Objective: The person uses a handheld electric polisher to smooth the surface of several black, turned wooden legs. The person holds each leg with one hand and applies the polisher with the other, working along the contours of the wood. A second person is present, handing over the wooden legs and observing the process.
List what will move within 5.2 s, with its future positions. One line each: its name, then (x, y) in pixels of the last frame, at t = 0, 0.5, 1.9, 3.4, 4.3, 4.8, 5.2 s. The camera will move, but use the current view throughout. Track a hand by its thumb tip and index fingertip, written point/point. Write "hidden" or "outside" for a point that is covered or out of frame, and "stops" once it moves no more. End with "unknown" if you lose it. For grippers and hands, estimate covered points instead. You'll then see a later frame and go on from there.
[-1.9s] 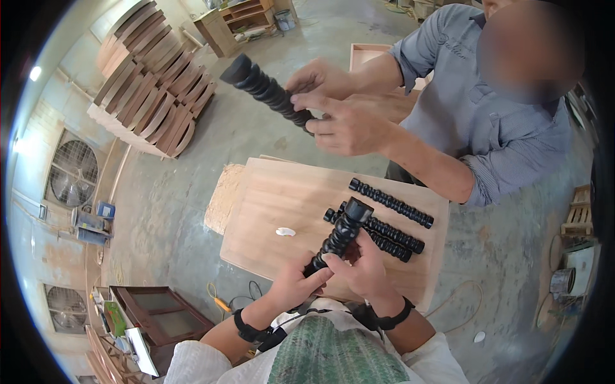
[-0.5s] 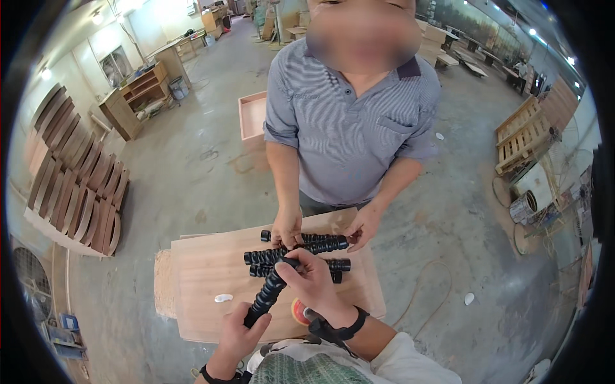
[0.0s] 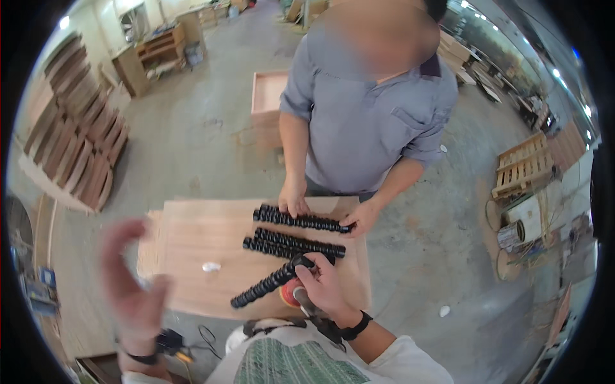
black turned wooden leg: (271, 282) (268, 302) (259, 260) (254, 237) (252, 233) (261, 228) (223, 261)
right hand: (299, 268)/(299, 262) (295, 286)/(292, 279) (313, 244)/(311, 222) (269, 225)/(259, 216) (259, 267)/(251, 247) (256, 269)/(248, 251) (282, 272)/(279, 259)

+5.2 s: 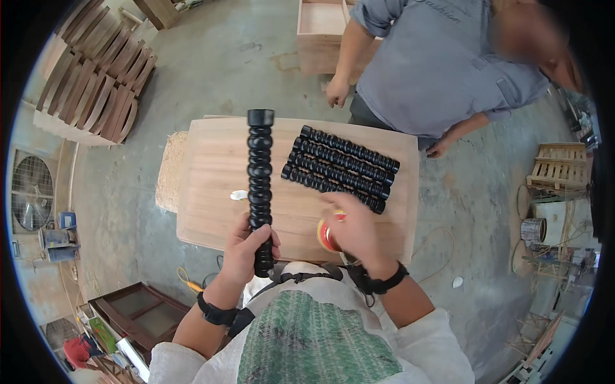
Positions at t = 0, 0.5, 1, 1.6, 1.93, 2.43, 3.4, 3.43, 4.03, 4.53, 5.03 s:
black turned wooden leg: (260, 190) (257, 197) (255, 196) (225, 177) (248, 166) (258, 172) (278, 75) stops
black turned wooden leg: (338, 175) (338, 175) (343, 176) (309, 162) (250, 181) (241, 185) (305, 102) (301, 105) (155, 165) (157, 163) (206, 142)
left hand: (268, 228)/(267, 222) (269, 229)/(267, 224) (269, 227)/(267, 220) (266, 205)/(252, 182) (286, 191)/(278, 182) (289, 195)/(285, 188) (308, 202)/(302, 183) (307, 199)/(297, 175) (316, 221)/(324, 204) (307, 230)/(314, 210) (321, 234)/(325, 213)
right hand: (329, 210)/(327, 194) (375, 199)/(383, 184) (377, 204)/(382, 191) (373, 223)/(371, 212) (359, 240)/(355, 222) (354, 247)/(348, 231) (359, 194)/(360, 176) (359, 195)/(360, 177) (330, 233)/(330, 212) (328, 238)/(324, 217) (336, 219)/(330, 202)

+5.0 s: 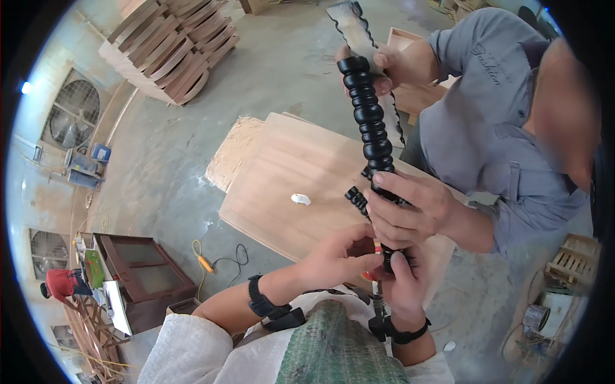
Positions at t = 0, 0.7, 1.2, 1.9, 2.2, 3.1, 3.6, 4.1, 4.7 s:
black turned wooden leg: (379, 158) (383, 167) (378, 180) (375, 194) (373, 198) (360, 202) (360, 202) (316, 211) (270, 198)
red and yellow handheld polisher: (371, 274) (371, 274) (371, 274) (371, 274) (371, 274) (371, 274) (371, 274) (371, 274) (379, 263)
left hand: (379, 259)/(386, 242) (382, 261)/(388, 243) (372, 226)/(375, 218) (360, 193)/(359, 198) (370, 241)/(375, 222) (365, 256)/(364, 230) (363, 258)/(364, 233) (330, 201)/(353, 191) (276, 177)/(290, 173)
right hand: (393, 250)/(392, 234) (393, 252)/(389, 237) (382, 259)/(385, 252) (374, 270)/(381, 246) (372, 271)/(382, 250) (366, 284)/(377, 268) (364, 284)/(373, 266) (344, 298)/(347, 281) (372, 277)/(395, 249)

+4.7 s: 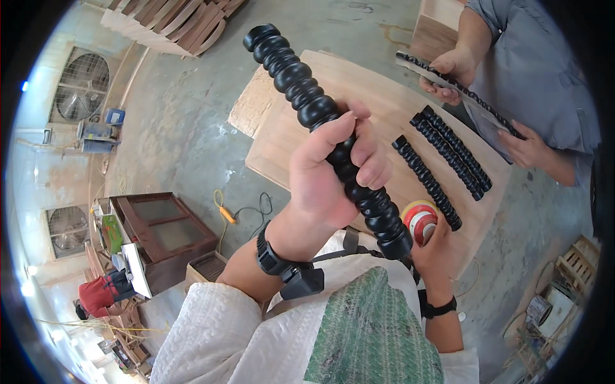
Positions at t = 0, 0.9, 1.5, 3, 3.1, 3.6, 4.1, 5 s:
black turned wooden leg: (334, 142) (337, 116) (347, 117) (314, 121) (314, 121) (366, 120) (382, 158) (338, 175)
red and yellow handheld polisher: (422, 225) (409, 243) (414, 241) (419, 218) (408, 218) hidden hidden (399, 219)
left hand: (344, 113)/(364, 110) (375, 148)/(366, 135) (378, 153)/(370, 140) (330, 106)/(328, 110) (334, 101)/(331, 109) (396, 141)/(393, 132) (408, 156)/(403, 152) (328, 145)/(338, 150)
right hand: (414, 239)/(441, 211) (415, 278)/(434, 218) (414, 277)/(438, 216) (420, 237)/(435, 204) (410, 236)/(422, 204) (378, 229)/(382, 215) (388, 238)/(379, 237) (441, 213)/(449, 202)

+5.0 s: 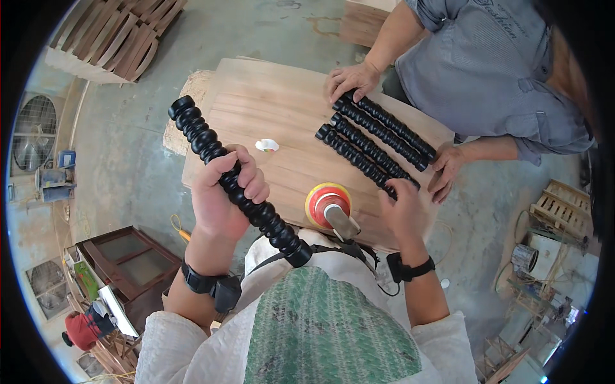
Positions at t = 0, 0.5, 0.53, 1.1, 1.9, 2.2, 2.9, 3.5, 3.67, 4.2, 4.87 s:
black turned wooden leg: (375, 153) (375, 153) (375, 153) (372, 150) (348, 190) (314, 174) (226, 160) (248, 228) (261, 227) (207, 177) (234, 161)
black turned wooden leg: (235, 182) (257, 177) (259, 177) (342, 105) stops
red and yellow handheld polisher: (331, 208) (331, 208) (331, 208) (331, 208) (331, 208) (331, 208) (330, 208) (343, 206) (357, 213) (361, 205) (356, 201)
left hand: (231, 154)/(242, 156) (236, 139)/(273, 149) (236, 137)/(275, 148) (291, 138)/(318, 136) (283, 138)/(287, 123) (266, 138)/(258, 105) (249, 156)/(245, 122) (282, 233)/(290, 211) (289, 236)/(286, 219) (178, 133)/(195, 128) (203, 143)/(223, 141)
right hand: (383, 192)/(390, 180) (404, 182)/(411, 167) (404, 182)/(411, 167) (403, 183)/(412, 169) (374, 237)/(388, 219) (345, 237)/(356, 213) (335, 225)/(350, 195) (348, 223)/(359, 189) (359, 227)/(372, 196) (360, 222)/(372, 187) (329, 206)/(326, 177)

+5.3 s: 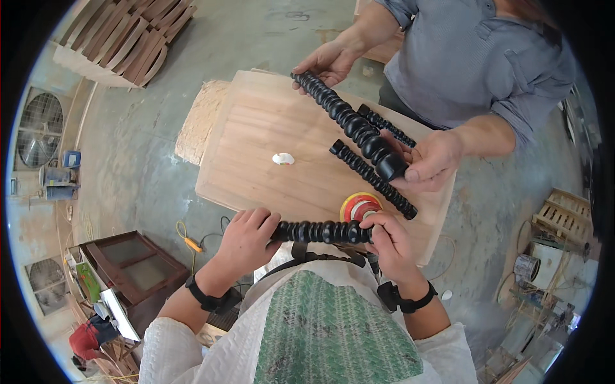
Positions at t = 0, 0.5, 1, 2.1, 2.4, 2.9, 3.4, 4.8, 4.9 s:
black turned wooden leg: (307, 231) (317, 221) (391, 245) (403, 253) (402, 253) (402, 252) (416, 288) hidden hidden
red and yellow handheld polisher: (362, 210) (360, 208) (376, 301) (426, 294) (427, 289) (409, 290) (350, 335) (210, 349) (206, 346)
worn round sanding disc: hidden hidden hidden (415, 290) (404, 297) (376, 312) (339, 329) outside outside
left hand: (278, 241)/(280, 216) (297, 234)/(291, 212) (369, 248)/(373, 230) (387, 255)/(407, 238) (388, 256)/(408, 243) (389, 254)/(410, 240) (369, 345)/(390, 329) (311, 370)/(314, 366) (290, 375)/(294, 372)
right hand: (375, 229)/(363, 224) (349, 232)/(374, 207) (366, 310)/(392, 305) (428, 304)/(433, 289) (419, 292)/(438, 293) (399, 296)/(421, 295) (353, 341)/(359, 323) (208, 354)/(205, 353) (205, 352)/(202, 349)

